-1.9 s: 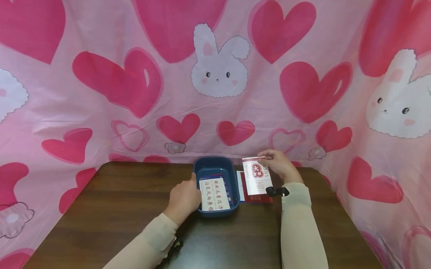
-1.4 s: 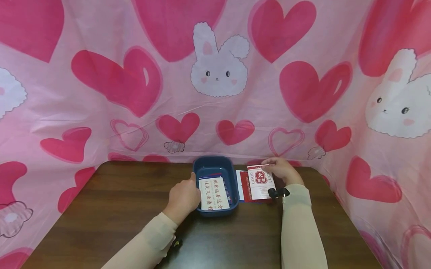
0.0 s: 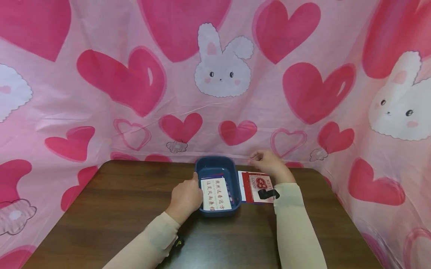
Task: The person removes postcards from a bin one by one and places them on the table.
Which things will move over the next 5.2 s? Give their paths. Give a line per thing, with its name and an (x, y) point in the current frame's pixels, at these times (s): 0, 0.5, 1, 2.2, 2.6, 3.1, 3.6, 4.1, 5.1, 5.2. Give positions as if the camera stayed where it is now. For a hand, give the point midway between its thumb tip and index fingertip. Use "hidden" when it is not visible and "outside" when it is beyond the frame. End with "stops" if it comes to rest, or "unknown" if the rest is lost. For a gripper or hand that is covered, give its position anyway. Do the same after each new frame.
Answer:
cream postcard with calligraphy: (216, 194) (216, 194) (216, 194) (220, 187) (228, 173) (247, 170) (266, 179) (267, 184) (263, 186) (263, 186)
right hand: (249, 162) (229, 165) (215, 173) (216, 172) (230, 155) (249, 152) (267, 163) (268, 172) stops

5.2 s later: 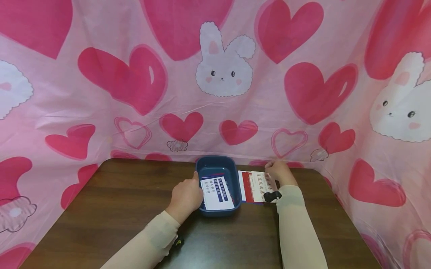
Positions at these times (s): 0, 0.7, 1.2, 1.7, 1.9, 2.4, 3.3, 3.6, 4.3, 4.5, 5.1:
white postcard with blue text stripes: (217, 194) (217, 194) (217, 194) (215, 194) (215, 194) (216, 193) (236, 174) (247, 171) (269, 178) (273, 179) (270, 183)
right hand: (267, 171) (237, 159) (215, 169) (213, 180) (213, 180) (215, 178) (234, 156) (246, 153) (267, 161) (272, 163) (269, 172)

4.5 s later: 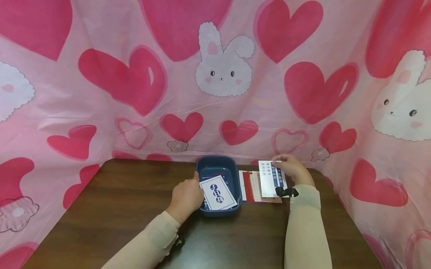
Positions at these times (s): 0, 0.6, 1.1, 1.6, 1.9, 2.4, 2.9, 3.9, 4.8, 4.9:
white postcard with blue text stripes: (273, 179) (270, 183) (268, 186) (267, 185) (261, 188) stops
white bordered postcard with blue emblem: (218, 193) (218, 193) (218, 193) (218, 193) (218, 193) (218, 193) (218, 193) (218, 192) (237, 173) (240, 171)
right hand: (273, 163) (270, 171) (270, 175) (269, 173) (264, 163) (246, 161) (222, 165) (218, 178) (238, 156) (242, 155)

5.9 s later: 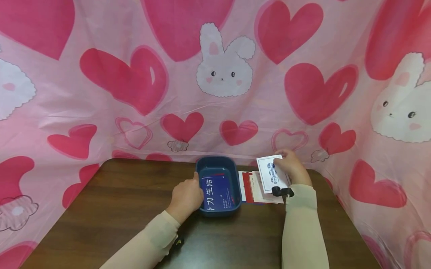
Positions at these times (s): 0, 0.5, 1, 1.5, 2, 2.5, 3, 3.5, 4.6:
white bordered postcard with blue emblem: (273, 173) (275, 181) (272, 185) (270, 186) (269, 186) (252, 183) stops
right hand: (276, 159) (278, 169) (275, 175) (273, 176) (271, 175) (255, 163) (229, 164) (218, 175) (219, 178)

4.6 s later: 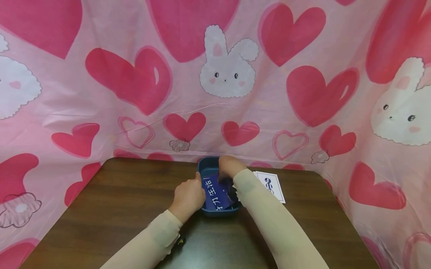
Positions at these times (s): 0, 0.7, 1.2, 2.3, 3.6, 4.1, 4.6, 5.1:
blue postcard with large white characters: (219, 192) (229, 173) (245, 169) (278, 180) (272, 180) (272, 184) (270, 184) (267, 184)
right hand: (221, 178) (228, 157) (245, 152) (279, 167) (274, 168) (274, 174) (271, 170) (243, 160)

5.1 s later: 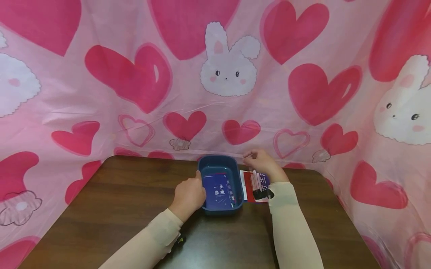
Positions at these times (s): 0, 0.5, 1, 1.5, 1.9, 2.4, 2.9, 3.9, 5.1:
blue postcard with small white characters and sparkles: (219, 192) (219, 192) (219, 192) (220, 192) (220, 192) (223, 184) (243, 168) (278, 180) (274, 184)
right hand: (244, 160) (218, 172) (217, 180) (217, 179) (217, 180) (219, 165) (245, 151) (282, 167) (277, 173)

